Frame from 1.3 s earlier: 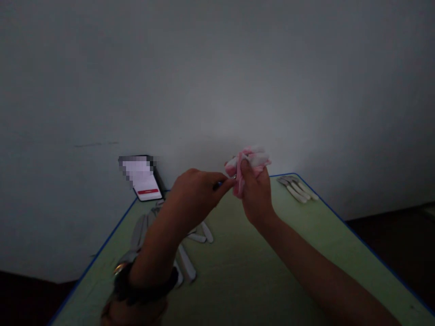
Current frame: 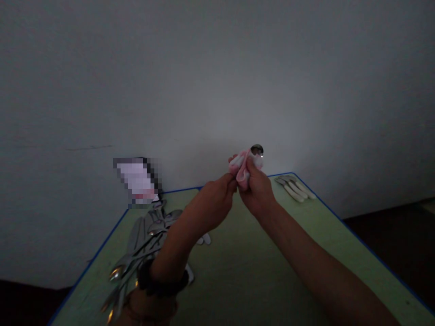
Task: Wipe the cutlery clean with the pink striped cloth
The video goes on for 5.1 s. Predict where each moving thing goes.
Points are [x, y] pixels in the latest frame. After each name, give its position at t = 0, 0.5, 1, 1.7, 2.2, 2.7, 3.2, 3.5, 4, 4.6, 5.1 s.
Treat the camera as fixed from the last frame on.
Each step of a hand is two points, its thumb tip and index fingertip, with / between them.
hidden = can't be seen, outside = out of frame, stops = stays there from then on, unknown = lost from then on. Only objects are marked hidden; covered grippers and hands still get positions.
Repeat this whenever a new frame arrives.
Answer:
pink striped cloth: [243, 167] [250, 160] [247, 164] [247, 161] [231, 179] [212, 207] [231, 205] [227, 197] [245, 194] [245, 193] [240, 190]
large round steel spoon: [239, 174] [235, 176] [235, 175] [239, 174] [229, 172] [201, 200] [191, 192] [207, 191] [228, 189] [218, 189] [226, 188]
left hand: [236, 183]/[242, 185] [230, 190]/[230, 202] [229, 184]/[231, 194] [228, 214]/[232, 220] [206, 170]/[215, 175] [168, 144]/[185, 164] [133, 150]/[145, 166] [181, 146]/[188, 160] [222, 195]/[220, 174] [208, 191]/[207, 182] [221, 193]/[224, 191]
right hand: [248, 156]/[241, 156] [253, 152]/[246, 150] [251, 151]/[241, 155] [248, 149]/[238, 150] [225, 169]/[221, 176] [202, 210]/[210, 215] [223, 211]/[227, 215] [218, 206]/[226, 208] [236, 200]/[239, 204] [239, 200]/[242, 202] [241, 192]/[242, 195]

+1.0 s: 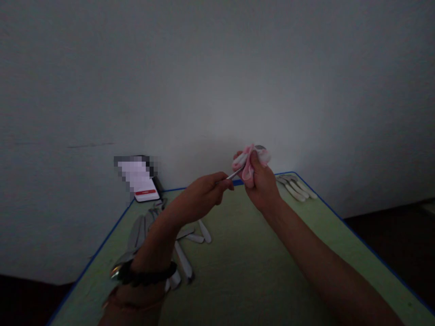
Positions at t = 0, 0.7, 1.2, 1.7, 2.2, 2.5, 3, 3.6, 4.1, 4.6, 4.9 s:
pink striped cloth: [249, 162] [249, 159] [232, 177] [213, 206] [233, 204] [229, 196] [246, 193] [247, 192] [241, 188] [238, 187] [236, 183]
large round steel spoon: [237, 173] [242, 172] [231, 170] [203, 198] [192, 190] [209, 189] [230, 188] [220, 187] [228, 187] [232, 184] [233, 184]
left hand: [231, 183]/[233, 192] [230, 213]/[234, 218] [207, 168]/[216, 173] [169, 141]/[186, 161] [134, 147]/[146, 163] [183, 143]/[190, 158] [223, 194]/[222, 172] [209, 190]/[208, 180] [223, 192]/[225, 189] [225, 185]/[223, 191] [225, 189]/[225, 186]
right hand: [254, 149]/[243, 153] [251, 147]/[240, 148] [227, 167]/[223, 174] [204, 208]/[211, 213] [225, 210]/[228, 213] [220, 204]/[227, 206] [238, 198]/[240, 203] [241, 198]/[244, 200] [243, 191]/[244, 193] [230, 197]/[238, 198] [231, 193]/[237, 194]

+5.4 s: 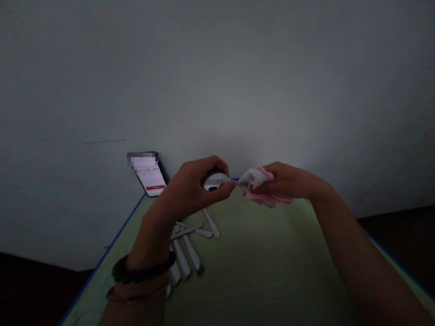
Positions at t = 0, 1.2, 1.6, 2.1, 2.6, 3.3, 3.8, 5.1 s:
pink striped cloth: [260, 185] [264, 195] [282, 190] [282, 190] [270, 198] [275, 191] [268, 190] [254, 186]
large round steel spoon: [241, 183] [251, 193] [244, 187] [243, 186] [253, 194] [246, 187] [255, 189] [252, 187]
left hand: [234, 187]/[229, 181] [234, 200]/[236, 193] [228, 194]/[226, 187] [227, 190]/[223, 184] [238, 199]/[240, 193] [233, 191]/[229, 181] [231, 191]/[228, 204] [236, 188]/[229, 205]
right hand: [255, 193]/[251, 195] [252, 201]/[256, 204] [276, 197]/[273, 199] [274, 197]/[271, 200] [262, 207]/[264, 208] [267, 197]/[264, 200] [260, 197]/[260, 199] [238, 185]/[246, 195]

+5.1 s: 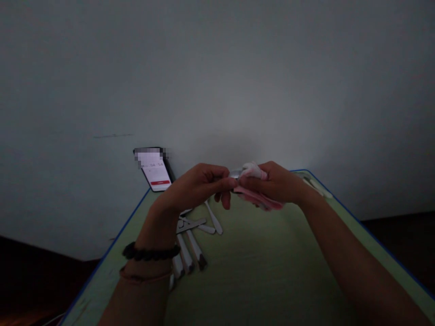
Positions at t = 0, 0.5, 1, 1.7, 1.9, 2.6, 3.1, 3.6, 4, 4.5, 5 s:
pink striped cloth: [256, 184] [259, 187] [253, 185] [239, 202] [236, 205] [237, 191] [237, 198] stops
large round steel spoon: [253, 184] [235, 177] [217, 166] [216, 169] [224, 174] [287, 197] [287, 195] [288, 191] [289, 187] [294, 186] [295, 189]
left hand: [237, 185]/[230, 201] [203, 168]/[198, 186] [211, 172]/[217, 154] [217, 159]/[220, 161] [229, 166]/[229, 170] [262, 203]/[261, 198] [270, 212]/[266, 198] stops
right hand: [240, 182]/[247, 192] [250, 190]/[256, 193] [242, 182]/[244, 189] unknown

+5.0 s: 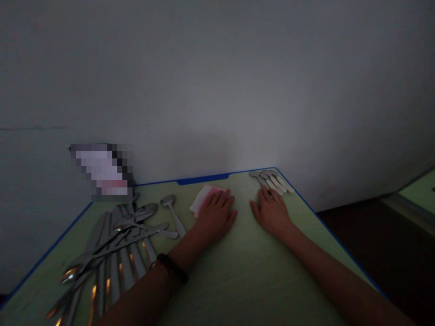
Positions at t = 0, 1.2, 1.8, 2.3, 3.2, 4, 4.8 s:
pink striped cloth: [205, 199] [224, 183] [231, 183] [227, 186] [224, 189] [224, 188] [233, 182]
slim steel teaspoon: [174, 215] [179, 210] [192, 205] [177, 198] [172, 204] stops
round steel soup spoon: [118, 245] [118, 245] [118, 245] [118, 245] hidden [139, 206] [198, 227]
left hand: [236, 212]/[235, 199] [185, 209]/[183, 197] [198, 202]/[198, 200] [187, 196]/[185, 195] [152, 236]/[158, 229] [158, 181]/[165, 179] [198, 240]/[206, 245]
right hand: [253, 202]/[259, 191] [233, 188]/[233, 188] [237, 186]/[238, 185] [232, 189]/[235, 188] [233, 191]/[234, 189] [234, 190]/[235, 189] [241, 185]/[240, 184]

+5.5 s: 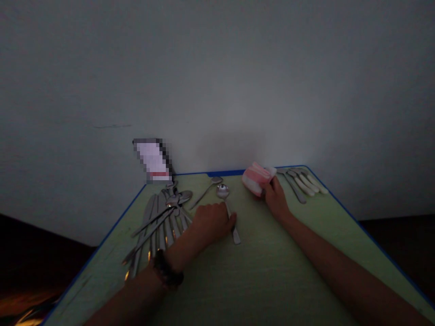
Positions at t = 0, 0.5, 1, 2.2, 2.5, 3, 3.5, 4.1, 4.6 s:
pink striped cloth: [258, 179] [266, 177] [255, 180] [247, 184] [252, 178] [258, 177] [253, 180] [253, 183] [258, 180]
round steel soup spoon: [228, 212] [232, 211] [232, 203] [238, 212] [241, 205] [241, 205] [243, 208] [243, 207] [240, 204]
left hand: [236, 215]/[224, 216] [238, 213]/[239, 227] [235, 203]/[238, 210] [240, 216]/[244, 220] [240, 215]/[245, 212] [240, 214]/[246, 212] [241, 218]/[248, 216] [242, 217]/[248, 218] [239, 210]/[244, 213]
right hand: [264, 183]/[262, 180] [275, 179]/[270, 176] [266, 179]/[261, 175] [249, 190]/[250, 182] [257, 178]/[256, 175] [268, 178]/[261, 175] [251, 184]/[251, 183] [255, 180]/[251, 188] [269, 172]/[258, 168]

